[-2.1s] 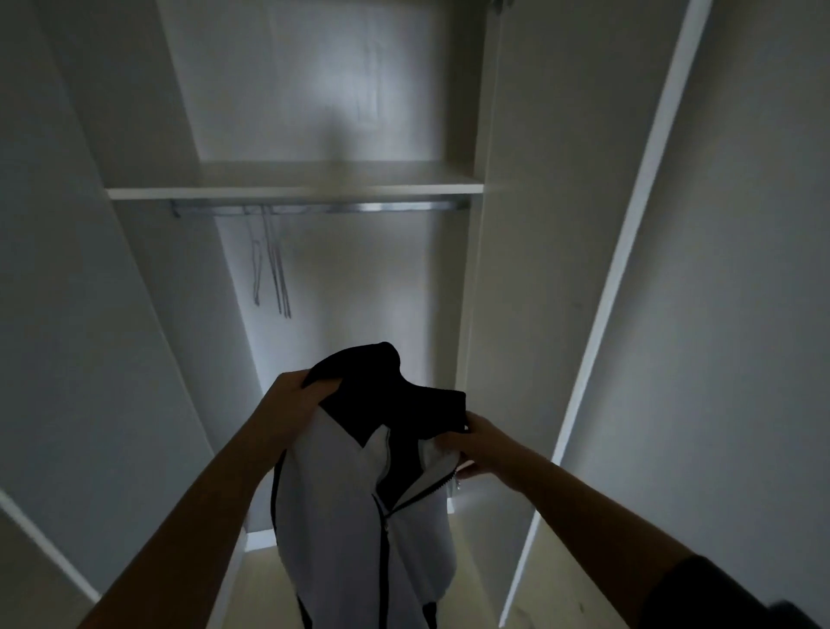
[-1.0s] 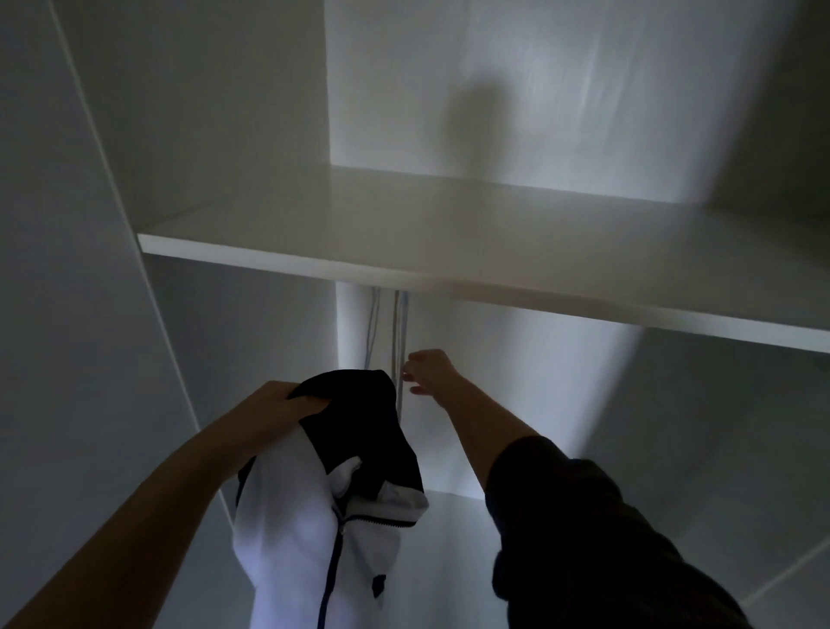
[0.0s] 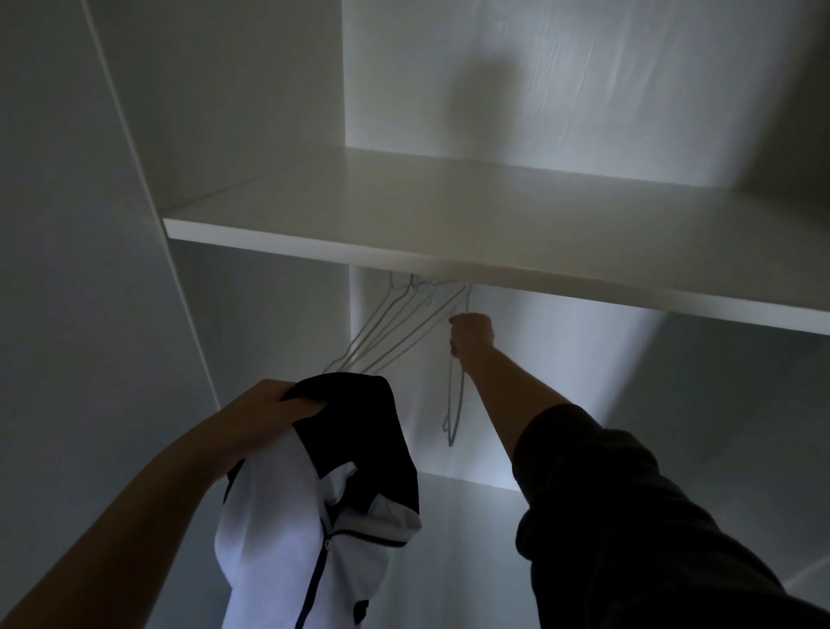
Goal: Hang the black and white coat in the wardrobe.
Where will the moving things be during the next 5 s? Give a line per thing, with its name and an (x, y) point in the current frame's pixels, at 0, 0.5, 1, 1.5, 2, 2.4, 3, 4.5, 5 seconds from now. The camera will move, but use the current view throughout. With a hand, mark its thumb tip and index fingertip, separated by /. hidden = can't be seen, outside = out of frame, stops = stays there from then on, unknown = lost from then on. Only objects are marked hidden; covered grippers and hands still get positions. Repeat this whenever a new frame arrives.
black and white zip coat: (318, 503) (328, 531) outside outside outside outside outside outside outside
white wire hanger: (458, 363) (497, 439) (585, 616) outside outside outside hidden hidden hidden
left hand: (325, 400)/(335, 399) (344, 391)/(349, 395) (376, 437)/(384, 442) (441, 449)/(423, 484) (615, 514)/(563, 540) outside outside outside (632, 561)/(626, 579)
right hand: (454, 322)/(450, 325) (504, 406)/(488, 419) (635, 562)/(599, 582) outside unknown

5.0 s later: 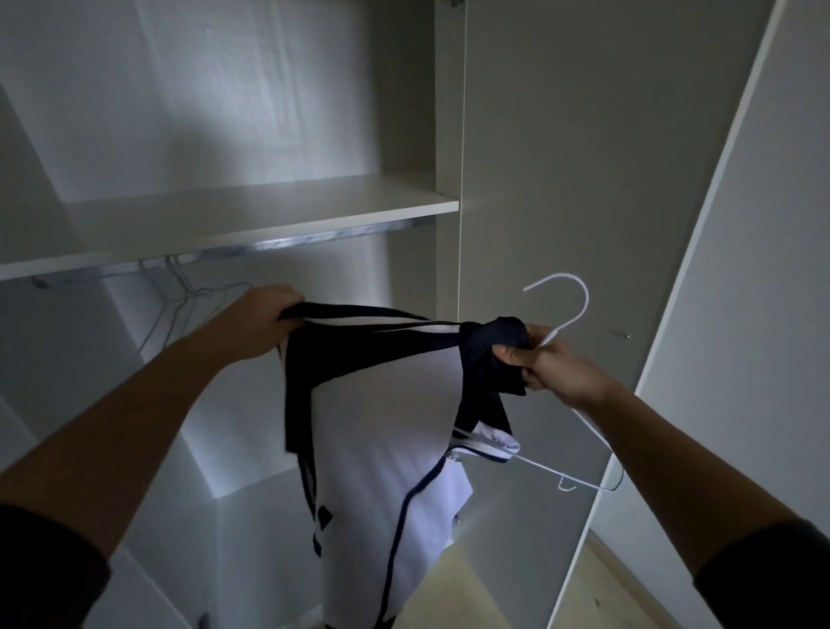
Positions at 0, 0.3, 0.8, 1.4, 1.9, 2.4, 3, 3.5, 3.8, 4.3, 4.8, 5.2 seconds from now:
black and white zip coat: (389, 447) (383, 429) (374, 453) (356, 441) (368, 437) (389, 484) (327, 458) (300, 440) (321, 438) (364, 446) (397, 458) (415, 449)
white wire hanger: (525, 396) (537, 391) (542, 396) (518, 416) (520, 405) (484, 376) (375, 337) (352, 290) (358, 283) (359, 315) (406, 299) (415, 281)
left hand: (295, 321)/(291, 325) (314, 309)/(303, 319) (312, 283)/(302, 291) (321, 273)/(305, 284) (300, 272)/(294, 272) (399, 337)/(360, 353) (336, 303)/(317, 306) (305, 249)/(290, 265) (317, 249)/(303, 262) (321, 306)/(304, 312) (393, 317)/(360, 337) (383, 313)/(368, 309)
right hand: (491, 347)/(492, 350) (505, 351)/(504, 356) (491, 335)/(497, 337) (471, 354)/(453, 359) (479, 335)/(480, 351) (467, 352)/(456, 344) (500, 358)/(505, 385) (440, 404)/(438, 399) (412, 411)/(415, 416) (502, 358)/(502, 357) (451, 323)/(441, 342) (435, 322)/(444, 335)

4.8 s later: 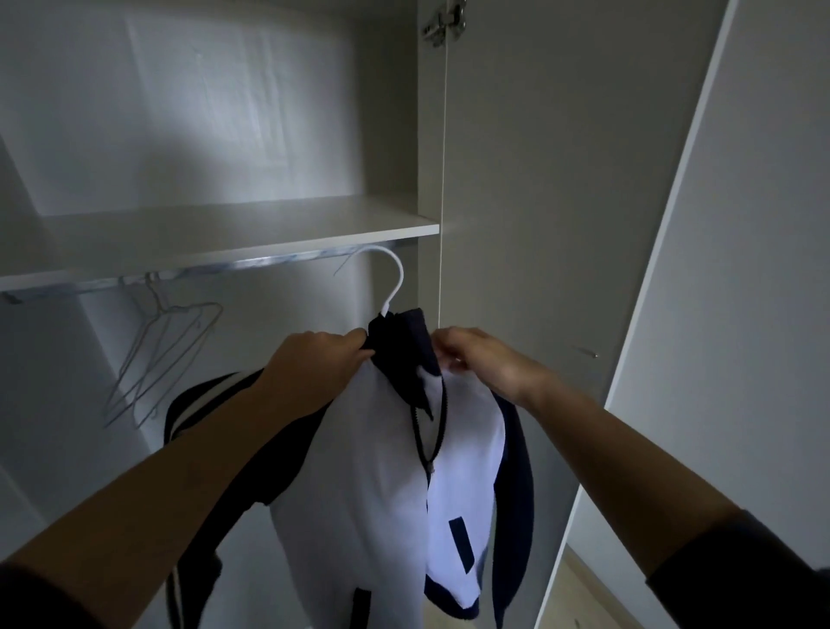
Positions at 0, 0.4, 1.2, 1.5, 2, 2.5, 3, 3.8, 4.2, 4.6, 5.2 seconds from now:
black and white zip coat: (376, 473) (393, 464) (383, 460) (381, 454) (394, 446) (400, 457) (401, 453) (423, 467) (419, 462) (365, 429) (307, 370)
white wire hanger: (386, 318) (395, 301) (385, 299) (400, 295) (409, 284) (407, 292) (411, 295) (420, 328) (405, 337) (341, 336) (303, 299)
left hand: (374, 336)/(342, 354) (364, 332)/(350, 328) (329, 310)/(310, 316) (338, 303)/(320, 310) (343, 393)/(328, 375) (407, 437)/(399, 458) (416, 443)/(411, 451) (386, 411)/(391, 425) (368, 420)/(368, 430) (320, 407)/(325, 412) (280, 355)/(284, 361)
right hand: (430, 341)/(420, 360) (414, 340)/(422, 353) (464, 318)/(445, 298) (402, 298)/(399, 313) (400, 278)/(404, 308) (400, 286)/(405, 314) (404, 288)/(409, 317) (416, 322)/(410, 347) (407, 338)/(397, 358) (344, 337)/(337, 355) (307, 299)/(301, 309)

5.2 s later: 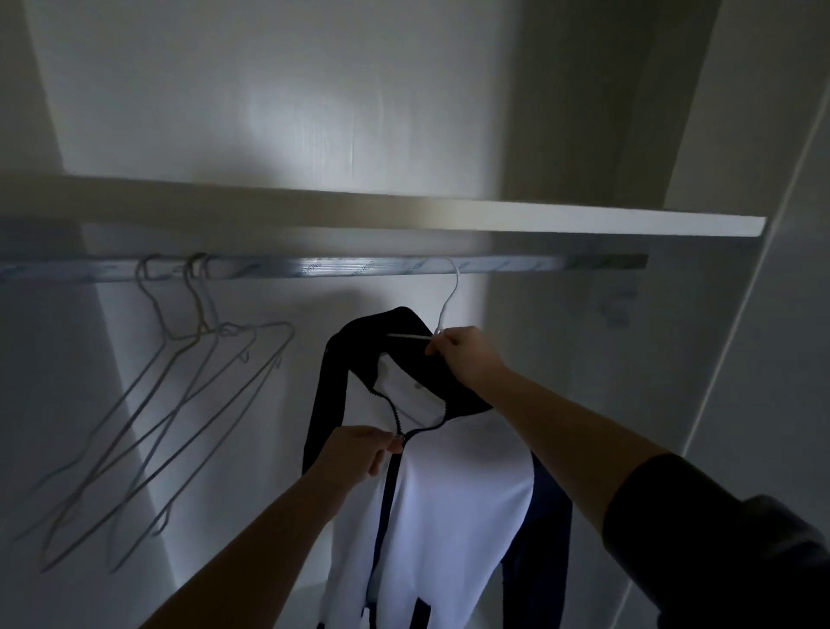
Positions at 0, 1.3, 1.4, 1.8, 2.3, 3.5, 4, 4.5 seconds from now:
black and white zip coat: (434, 473) (419, 451) (410, 452) (398, 448) (406, 466) (404, 450) (409, 442) (432, 446)
white wire hanger: (434, 337) (418, 325) stops
left hand: (388, 437)/(397, 453) (392, 417)/(399, 425) (390, 418)/(396, 428) (379, 439)/(384, 448) (365, 455)/(364, 465) (388, 461)/(383, 468) (362, 332)/(365, 321) (381, 329)/(385, 330)
right hand: (440, 339)/(427, 354) (427, 327)/(427, 327) (442, 342)/(435, 326) (402, 438)/(402, 445) (390, 435)/(392, 440) (412, 347)/(407, 353) (483, 375)/(481, 386) (471, 352)/(470, 346)

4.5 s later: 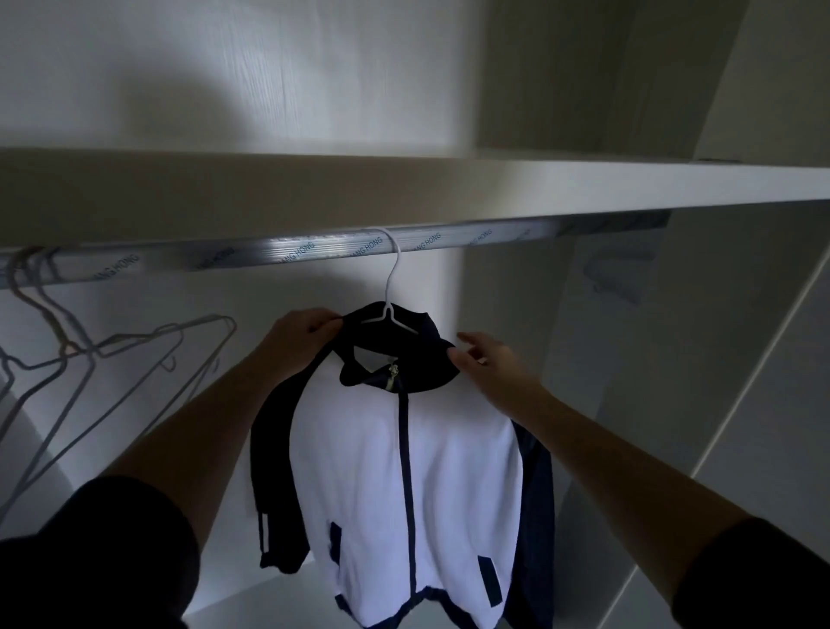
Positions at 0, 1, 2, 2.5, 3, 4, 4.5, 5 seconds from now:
black and white zip coat: (405, 467) (395, 465) (381, 472) (368, 480) (351, 474) outside outside hidden
white wire hanger: (388, 316) (388, 316) (388, 316) (388, 316) (388, 316) (604, 367) (807, 433) outside
left hand: (336, 323)/(342, 323) (245, 355)/(248, 355) (204, 385)/(209, 387) (192, 393)/(212, 386) (211, 361)/(221, 360) (301, 373)/(293, 391) (282, 536)/(255, 551) (199, 421)/(203, 483)
right hand: (448, 350)/(447, 340) (492, 376)/(487, 386) (529, 438)/(537, 437) (494, 409)/(513, 408) (481, 395)/(475, 404) (583, 350)/(577, 374) (785, 385)/(806, 446) outside

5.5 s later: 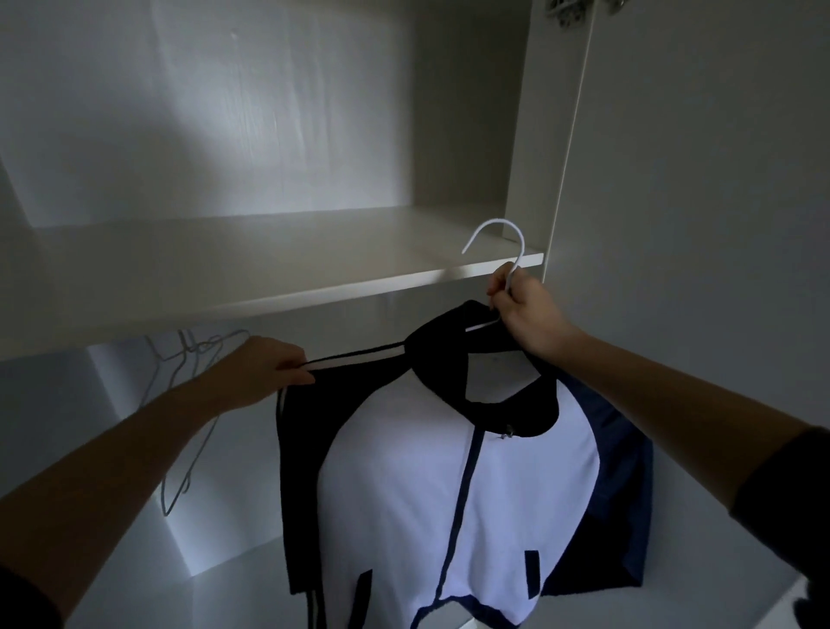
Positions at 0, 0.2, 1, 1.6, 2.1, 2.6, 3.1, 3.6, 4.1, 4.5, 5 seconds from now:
black and white zip coat: (460, 473) (450, 475) (407, 463) (410, 468) (395, 467) (426, 489) (420, 486) (443, 497) (426, 477) (420, 467) (402, 456)
white wire hanger: (501, 311) (478, 311) (428, 312) (424, 317) (416, 316) (439, 336) (456, 333) (489, 358) (476, 372) (440, 359) (437, 357)
left hand: (310, 375)/(289, 380) (316, 357)/(324, 370) (365, 313)/(349, 328) (362, 314)/(351, 326) (359, 317)/(342, 330) (380, 339)/(358, 349) (389, 336)/(369, 350) (392, 366)/(378, 370) (384, 332)/(360, 358) (371, 343)/(359, 361) (363, 336)/(355, 357)
right hand: (501, 297)/(491, 294) (477, 300)/(467, 297) (508, 374)/(495, 400) (497, 370)/(474, 388) (544, 412)/(518, 441) (570, 418)/(583, 430) (546, 395)/(548, 365) (474, 333)/(463, 350) (510, 415)/(498, 390) (501, 390)/(495, 401) (429, 352)/(425, 337)

